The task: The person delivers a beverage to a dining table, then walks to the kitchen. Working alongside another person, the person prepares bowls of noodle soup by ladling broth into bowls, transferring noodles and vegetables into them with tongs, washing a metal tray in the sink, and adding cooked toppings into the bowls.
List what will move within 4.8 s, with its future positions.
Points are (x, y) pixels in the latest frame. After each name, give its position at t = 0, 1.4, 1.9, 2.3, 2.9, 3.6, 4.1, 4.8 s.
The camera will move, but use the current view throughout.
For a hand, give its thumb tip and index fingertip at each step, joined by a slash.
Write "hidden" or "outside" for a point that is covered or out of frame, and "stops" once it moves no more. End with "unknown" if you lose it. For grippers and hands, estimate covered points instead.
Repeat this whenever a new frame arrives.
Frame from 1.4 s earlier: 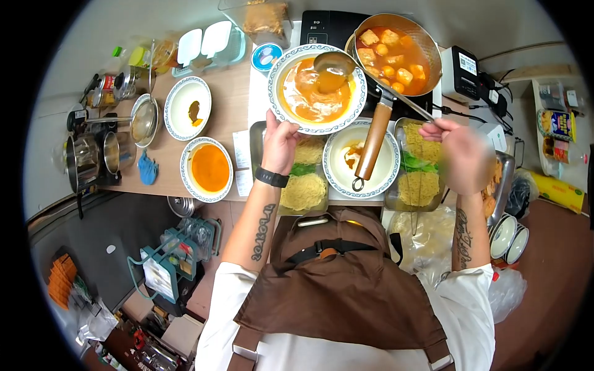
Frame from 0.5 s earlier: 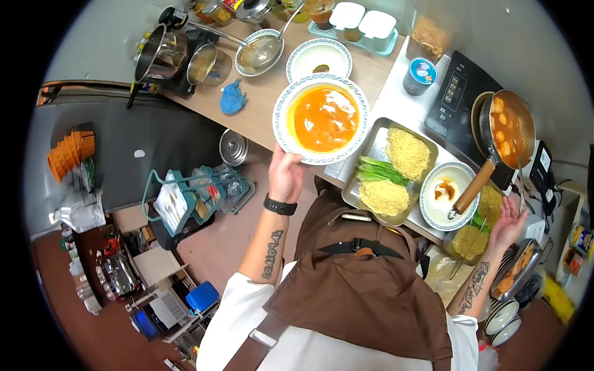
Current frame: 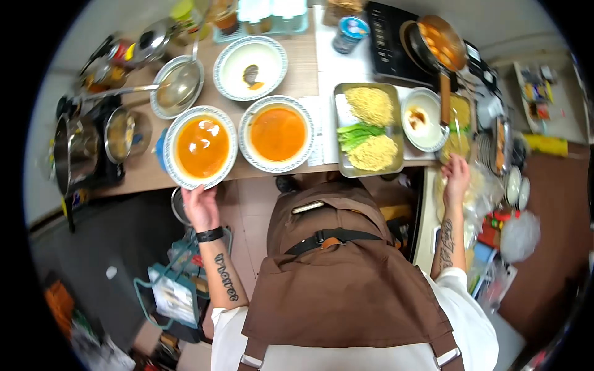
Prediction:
long metal tongs: (458, 139) (243, 153) (238, 156) (236, 141) (234, 157) (240, 156) (239, 155) (238, 161)
blue cloth: (161, 148) (161, 148) (161, 148) (161, 148) (161, 148) (161, 148) (193, 170) (156, 157)
left hand: (201, 185)/(189, 170) (188, 205)/(195, 193) (184, 225)/(188, 217) (190, 211)/(188, 198) (187, 193)/(185, 175) (191, 194)/(190, 177) (187, 189)/(189, 179) (161, 181)/(155, 170)
right hand: (454, 157)/(450, 154) (249, 163)/(247, 158) (234, 173)/(232, 166) (231, 166)/(228, 149) (229, 172)/(228, 163) (237, 174)/(239, 166) (239, 177)/(237, 163) (238, 183)/(241, 179)

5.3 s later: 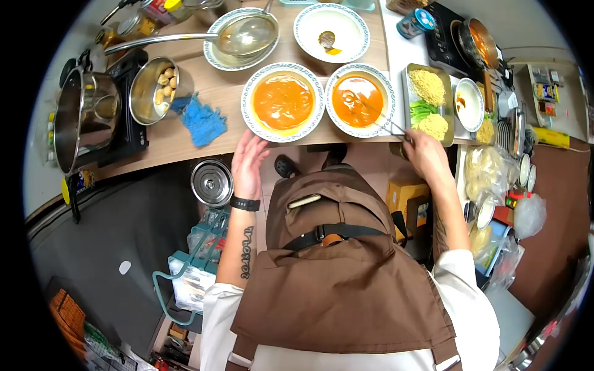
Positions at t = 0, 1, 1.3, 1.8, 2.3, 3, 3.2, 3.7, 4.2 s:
long metal tongs: (383, 121) (384, 94) (377, 95) (374, 94) (377, 92) (376, 91) (380, 98) (374, 100) (374, 99)
left hand: (252, 144)/(250, 130) (273, 186)/(273, 180) (271, 191)/(271, 186) (271, 192)/(270, 187) (271, 193)/(269, 189) stops
right hand: (411, 145)/(412, 135) (417, 116)/(414, 109) (413, 116)/(410, 110) (411, 116)/(407, 109) (413, 114)/(410, 107) (410, 112)/(407, 105) (416, 116)/(412, 109) (410, 117)/(406, 109) (409, 117)/(406, 110)

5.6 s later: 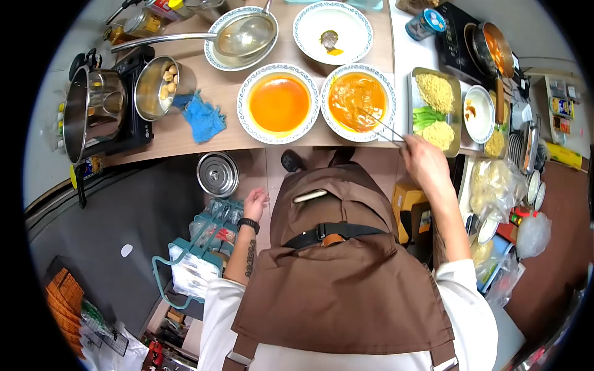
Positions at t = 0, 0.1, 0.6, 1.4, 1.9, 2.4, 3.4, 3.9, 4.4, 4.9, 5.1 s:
long metal tongs: (383, 128) (380, 114) (384, 122) (388, 142) (448, 135) (484, 150) (365, 142) (395, 102) (387, 102) (403, 109) (392, 113)
rectangular metal tray: (434, 111) (434, 111) (434, 111) (434, 111) (434, 111) (438, 126) (301, 118) (255, 124) (258, 132) (255, 141) (248, 147)
portion of yellow noodles: (438, 135) (438, 135) (438, 135) (438, 135) (438, 135) (450, 152) (329, 143) (361, 102) (360, 104) (359, 100) (357, 99)
portion of yellow noodles: (434, 93) (434, 93) (434, 93) (434, 93) (434, 93) (436, 103) (292, 74) (235, 92) (235, 104) (232, 112) (225, 119)
bunch of leafy greens: (427, 117) (427, 117) (427, 117) (427, 117) (427, 117) (433, 129) (293, 130) (257, 136) (258, 144) (256, 155) (249, 161)
left hand: (266, 192)/(264, 188) (267, 192)/(266, 188) (261, 195)/(261, 189) (287, 188)/(286, 178) (421, 154)/(405, 128) (426, 139)/(415, 128) (271, 163)/(254, 143) (247, 173)/(226, 162) (250, 180)/(232, 170) (246, 191)/(231, 179) (241, 198)/(226, 187)
right hand: (407, 148)/(408, 138) (407, 142)/(408, 132) (408, 149)/(410, 142) (407, 169)/(411, 162) (468, 170)/(469, 157) (497, 182)/(497, 171) (407, 149)/(402, 150) (439, 106)/(436, 110) (425, 102)/(422, 97) (437, 118)/(436, 108) (416, 120)/(415, 115)

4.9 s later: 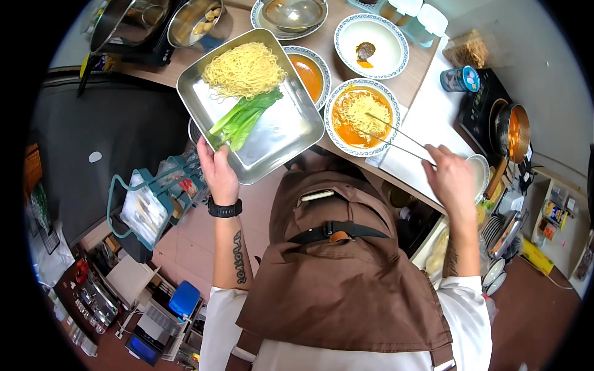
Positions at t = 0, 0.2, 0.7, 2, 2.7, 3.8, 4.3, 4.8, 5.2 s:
long metal tongs: (399, 139) (388, 140) (413, 134) (408, 139) (402, 133) (396, 99) (400, 133) (403, 133) (331, 115)
rectangular metal tray: (251, 105) (242, 108) (239, 111) (249, 109) (252, 115) (255, 121) (256, 121) (261, 119) (271, 132)
portion of yellow noodles: (363, 114) (362, 113) (366, 116) (371, 113) (370, 112) (368, 109) (366, 112) (350, 113) (350, 113)
portion of yellow noodles: (244, 70) (235, 74) (231, 77) (239, 77) (243, 83) (247, 90) (250, 89) (256, 86) (272, 96)
bunch of leafy greens: (245, 118) (237, 121) (233, 123) (242, 121) (246, 126) (249, 133) (250, 133) (255, 132) (265, 143)
left hand: (220, 146)/(213, 130) (212, 151)/(205, 135) (209, 154)/(202, 139) (217, 152)/(209, 136) (220, 159)/(212, 141) (225, 162)/(218, 147) (225, 162)/(218, 147) (227, 162)/(222, 143) (239, 170)/(232, 147)
right hand: (428, 162)/(432, 152) (408, 157)/(409, 152) (442, 165)/(444, 160) (431, 162)/(432, 155) (423, 153)/(424, 147) (424, 113)/(426, 114) (430, 147)/(430, 142) (433, 156)/(435, 146) (364, 137)/(367, 116)

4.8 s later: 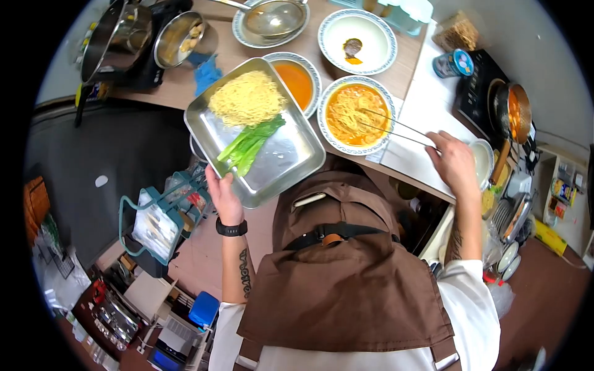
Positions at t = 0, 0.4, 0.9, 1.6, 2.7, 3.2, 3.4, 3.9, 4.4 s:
long metal tongs: (397, 128) (319, 120) (287, 110) (305, 88) (294, 82) (263, 102) (282, 110) (282, 114) (279, 125)
rectangular metal tray: (254, 131) (264, 143) (250, 148) (227, 154) (233, 153) (238, 153) (237, 153) (239, 151) (243, 150)
portion of yellow noodles: (246, 98) (267, 106) (255, 103) (272, 93) (275, 93) (283, 87) stops
bunch of leafy greens: (251, 144) (259, 154) (245, 156) (221, 162) (224, 163) (229, 160) (229, 161) (246, 113) (235, 121)
left hand: (226, 176)/(219, 158) (238, 183)/(229, 161) (227, 185)/(216, 165) (207, 188)/(195, 170) (208, 189)/(197, 168) (209, 185)/(199, 165) (209, 187)/(199, 166) (213, 185)/(199, 162) (214, 182)/(203, 160)
right hand: (430, 149)/(431, 138) (355, 139)/(356, 117) (322, 120)/(319, 113) (346, 101)/(345, 93) (344, 83)/(340, 79) (314, 105)/(311, 93) (334, 114)/(331, 103) (323, 120)/(323, 116) (329, 135)/(330, 132)

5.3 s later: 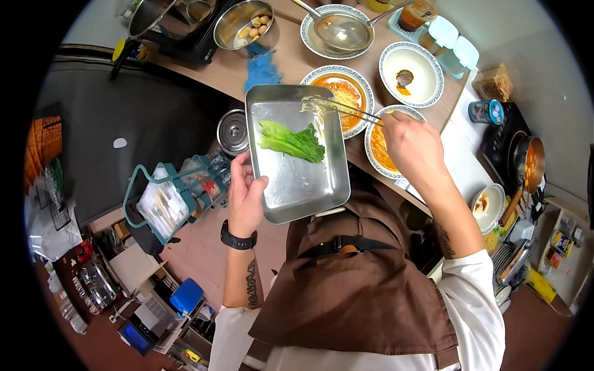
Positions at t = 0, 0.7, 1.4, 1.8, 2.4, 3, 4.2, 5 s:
long metal tongs: (346, 109) (365, 124) (369, 120) (379, 112) (364, 109) (363, 114) (362, 109) (366, 111)
rectangular metal tray: (297, 153) (306, 156) (307, 157) (295, 159) (263, 153) (254, 151) (253, 152) (261, 155)
bunch of leafy greens: (291, 141) (299, 145) (300, 146) (290, 147) (259, 142) (251, 140) (251, 140) (259, 144)
left hand: (262, 177)/(252, 153) (264, 176)/(256, 152) (267, 173)/(257, 152) (253, 178)/(245, 157) (226, 182)/(220, 165) (222, 180)/(218, 163) (224, 183)/(219, 163) (233, 188)/(226, 168)
right hand: (390, 131)/(389, 129) (398, 144)/(397, 142) (407, 141)/(405, 140) (422, 136)/(419, 134) (395, 123)/(395, 124) (392, 127)/(392, 123) (385, 126)/(388, 124) (398, 134)/(399, 127)

